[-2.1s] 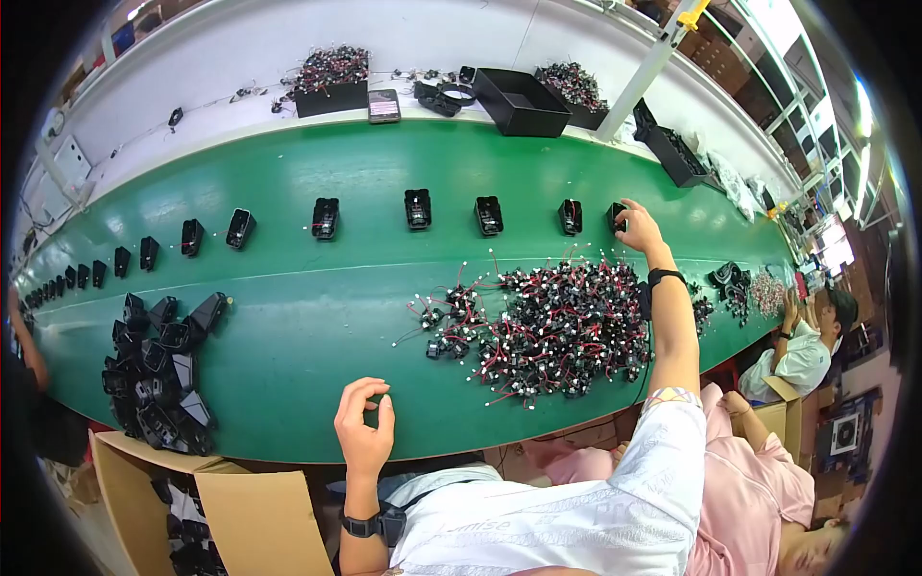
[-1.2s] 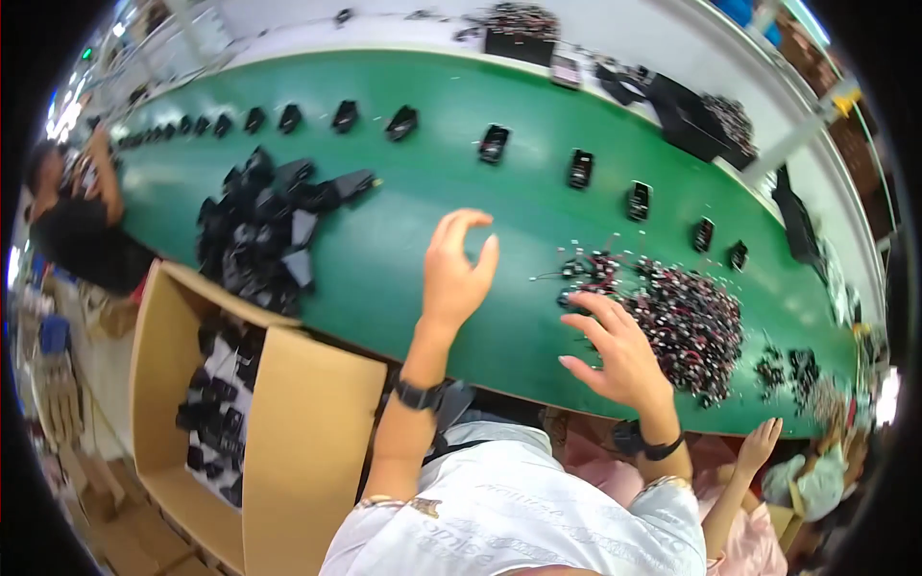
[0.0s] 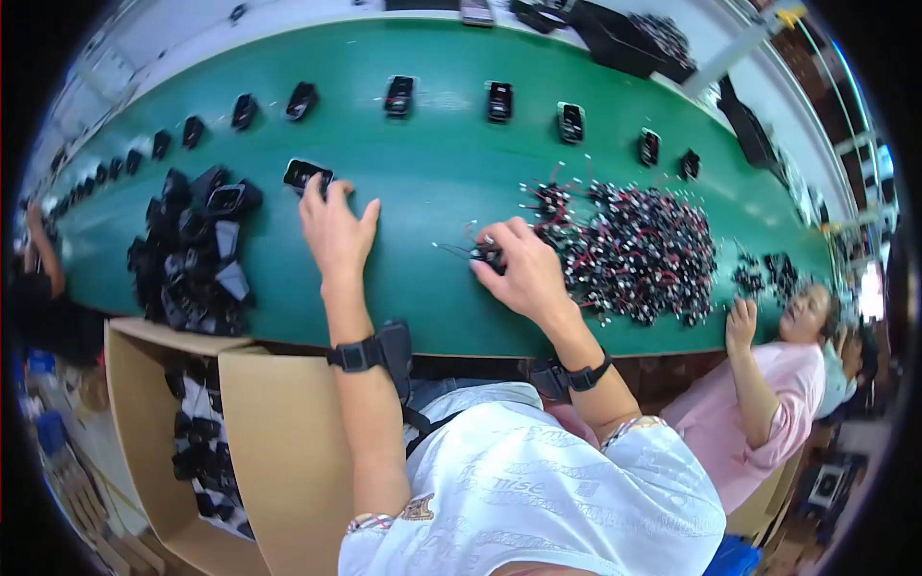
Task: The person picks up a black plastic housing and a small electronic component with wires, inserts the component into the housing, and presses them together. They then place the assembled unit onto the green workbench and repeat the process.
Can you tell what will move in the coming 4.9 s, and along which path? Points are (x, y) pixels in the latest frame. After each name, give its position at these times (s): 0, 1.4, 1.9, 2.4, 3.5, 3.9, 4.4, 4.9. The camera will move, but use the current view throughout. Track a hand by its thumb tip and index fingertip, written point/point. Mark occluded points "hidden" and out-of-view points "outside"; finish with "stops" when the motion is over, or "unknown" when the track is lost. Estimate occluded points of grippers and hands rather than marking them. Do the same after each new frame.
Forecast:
black plastic housing: (307, 177) (403, 275) (434, 276) (428, 296) (431, 326) (445, 332) (673, 184) (716, 183)
small wired electronic component: (487, 256) (501, 224) (465, 263) (463, 291) (435, 316) hidden hidden hidden
left hand: (372, 207)/(344, 187) (429, 288)/(390, 239) (485, 304)/(421, 243) (478, 361)/(432, 247) (385, 293)/(454, 313) (426, 289)/(462, 305) (475, 299)/(481, 274) (451, 287)/(453, 276)
right hand: (481, 264)/(488, 240) (497, 230)/(496, 209) (479, 265)/(477, 251) (474, 298)/(476, 284) (455, 320)/(450, 313) (454, 316)/(458, 305) (679, 188)/(680, 187) (721, 190)/(729, 199)

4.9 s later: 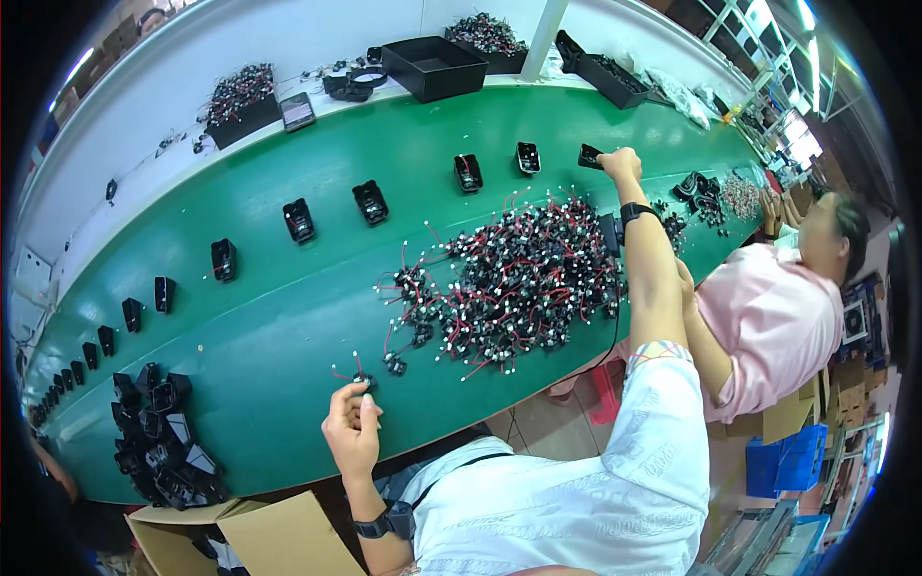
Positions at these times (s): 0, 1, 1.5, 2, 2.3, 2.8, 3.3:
black plastic housing: (591, 156) (595, 165) (590, 165) (590, 162) (594, 157) (584, 147) (571, 142)
left hand: (365, 398)/(364, 386) (364, 403)/(363, 399) (365, 402)/(364, 399) (372, 396)/(369, 391) (384, 385)/(379, 381) stops
right hand: (601, 156)/(614, 160) (596, 165)/(607, 175) (596, 168)/(607, 174) (590, 149)/(605, 149) (600, 162)/(607, 157) (586, 160)/(590, 146) (575, 148)/(584, 142)

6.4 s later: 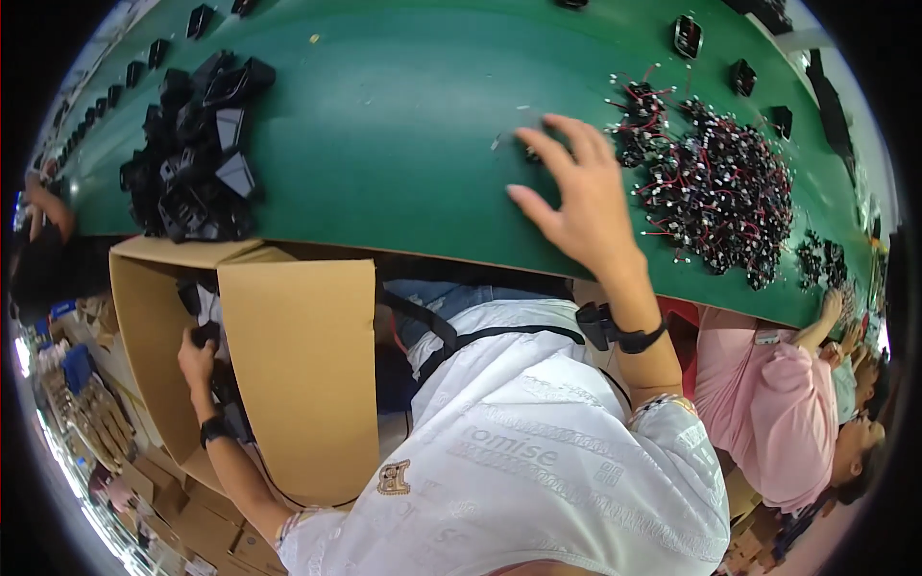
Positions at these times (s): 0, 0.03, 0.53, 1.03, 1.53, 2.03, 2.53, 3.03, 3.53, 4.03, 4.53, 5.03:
black plastic housing: (206, 336) (193, 338) (245, 125) (424, 39) (405, 42) (418, 31) outside outside (520, 118) (515, 124) (481, 140) (451, 149)
black plastic housing: hidden hidden hidden hidden (383, 73) (384, 31) stops
small wired electronic component: (533, 151) (532, 152) (511, 171) (541, 162) (547, 151) (543, 152) (550, 145) (540, 153) (584, 136) (563, 134) (542, 152) (524, 163)
left hand: (209, 338)/(195, 321) (198, 339)/(183, 323) (225, 131)/(231, 55) (407, 44)/(405, 8) (386, 42)/(398, 1) (389, 31)/(417, 10) outside outside (541, 130)/(519, 88) (554, 137)/(521, 94) (528, 146)/(500, 105) (503, 162)/(478, 112)
right hand: (539, 182)/(539, 140) (528, 185)/(526, 143) (509, 193)/(502, 179) (540, 175)/(544, 152) (541, 163)/(549, 133) (539, 160)/(540, 138) (539, 145)/(554, 134) (544, 139)/(563, 130) (584, 127)/(593, 101) (563, 148)/(557, 94) (550, 170)/(547, 109) (554, 178)/(556, 151)

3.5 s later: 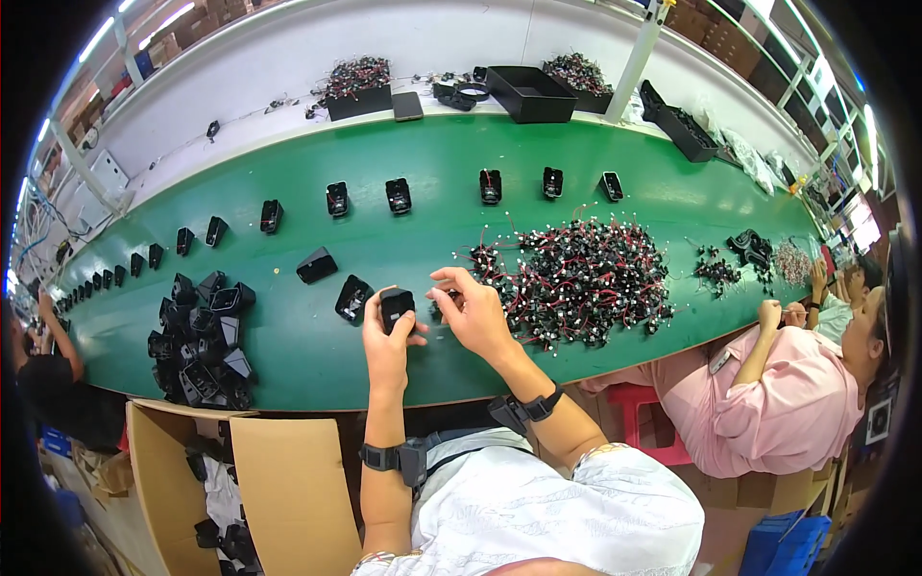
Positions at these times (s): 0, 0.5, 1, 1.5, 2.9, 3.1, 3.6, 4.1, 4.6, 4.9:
black plastic housing: (398, 308) (395, 313) (377, 329) (360, 338) (384, 330) (369, 346) (387, 352) stops
small wired electronic component: (444, 304) (425, 308) (409, 323) (402, 335) (439, 318) (413, 340) (401, 368) (407, 350) (393, 359) (392, 359)
left hand: (411, 312)/(394, 290) (418, 312)/(396, 293) (404, 324)/(384, 304) (389, 337)/(371, 312) (416, 334)/(390, 311) (346, 339)/(357, 309) (358, 340)/(383, 324) (353, 347)/(369, 321) (350, 348)/(371, 323) (353, 349)/(382, 326)
right hand: (435, 298)/(434, 279) (426, 317)/(406, 286) (416, 333)/(394, 298) (420, 337)/(414, 320) (444, 319)/(445, 317) (421, 334)/(420, 329) (411, 364)/(404, 358) (413, 357)/(415, 344) (404, 362)/(397, 352) (397, 367)/(398, 358)

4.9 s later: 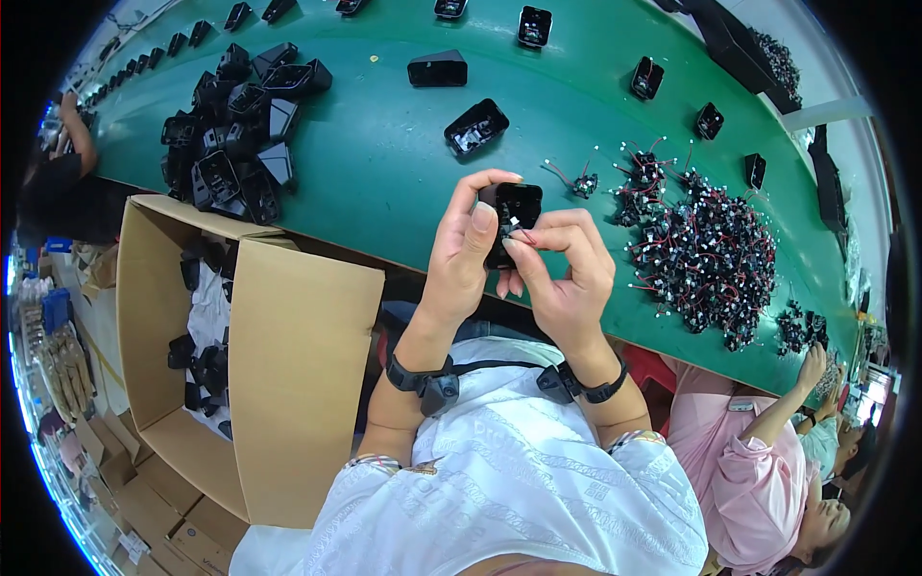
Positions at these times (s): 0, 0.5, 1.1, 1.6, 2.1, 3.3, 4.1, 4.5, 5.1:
black plastic housing: (510, 223) (511, 227) (506, 231) (507, 236) (518, 234) (563, 232) (790, 188) (770, 187) (767, 183)
small wired electronic component: (510, 233) (496, 243) (506, 255) (505, 252) hidden hidden hidden hidden hidden
left hand: (477, 204)/(513, 184) (468, 196)/(512, 186) (453, 183)/(508, 185) (467, 191)/(510, 192) (485, 194)/(515, 192) (536, 186)/(559, 187) (540, 213)/(542, 189) (544, 214)/(550, 202) (552, 216)/(557, 210)
right hand: (509, 246)/(519, 238) (517, 256)/(517, 241) (511, 262)/(523, 249) (522, 259)/(527, 250) (517, 285)/(528, 251) (550, 281)/(570, 247) (777, 203)/(782, 192) (763, 207)/(766, 193) (771, 212)/(776, 186)

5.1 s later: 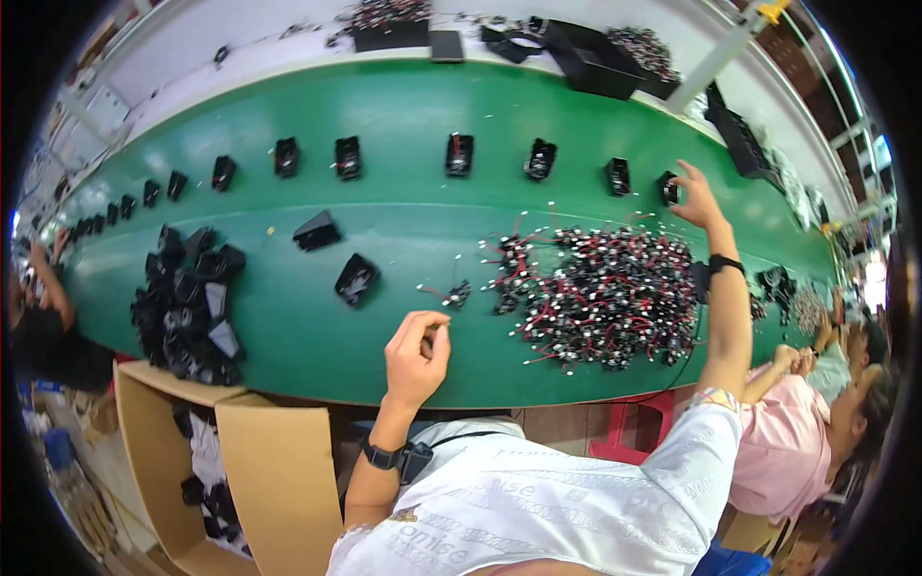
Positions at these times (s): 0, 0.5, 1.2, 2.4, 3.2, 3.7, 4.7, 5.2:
black plastic housing: (356, 279) (360, 274) (381, 322) (413, 383) (395, 400) (394, 379) (389, 391) (406, 367)
small wired electronic component: (458, 294) (458, 294) (448, 310) hidden (420, 381) (430, 376) (414, 385) (420, 383)
left hand: (439, 328)/(441, 322) (380, 293)/(356, 258) (400, 324)/(368, 287) (416, 367)/(426, 344) (403, 393)/(414, 370) (400, 378)/(388, 326) (394, 375)/(411, 370) (366, 332)/(405, 331)
right hand: (678, 208)/(675, 181) (503, 320)/(503, 288) (442, 311)/(438, 298) (419, 358)/(391, 333) (441, 381)/(428, 369) (438, 375)/(439, 368) (422, 384)/(419, 377) (433, 384)/(435, 376)

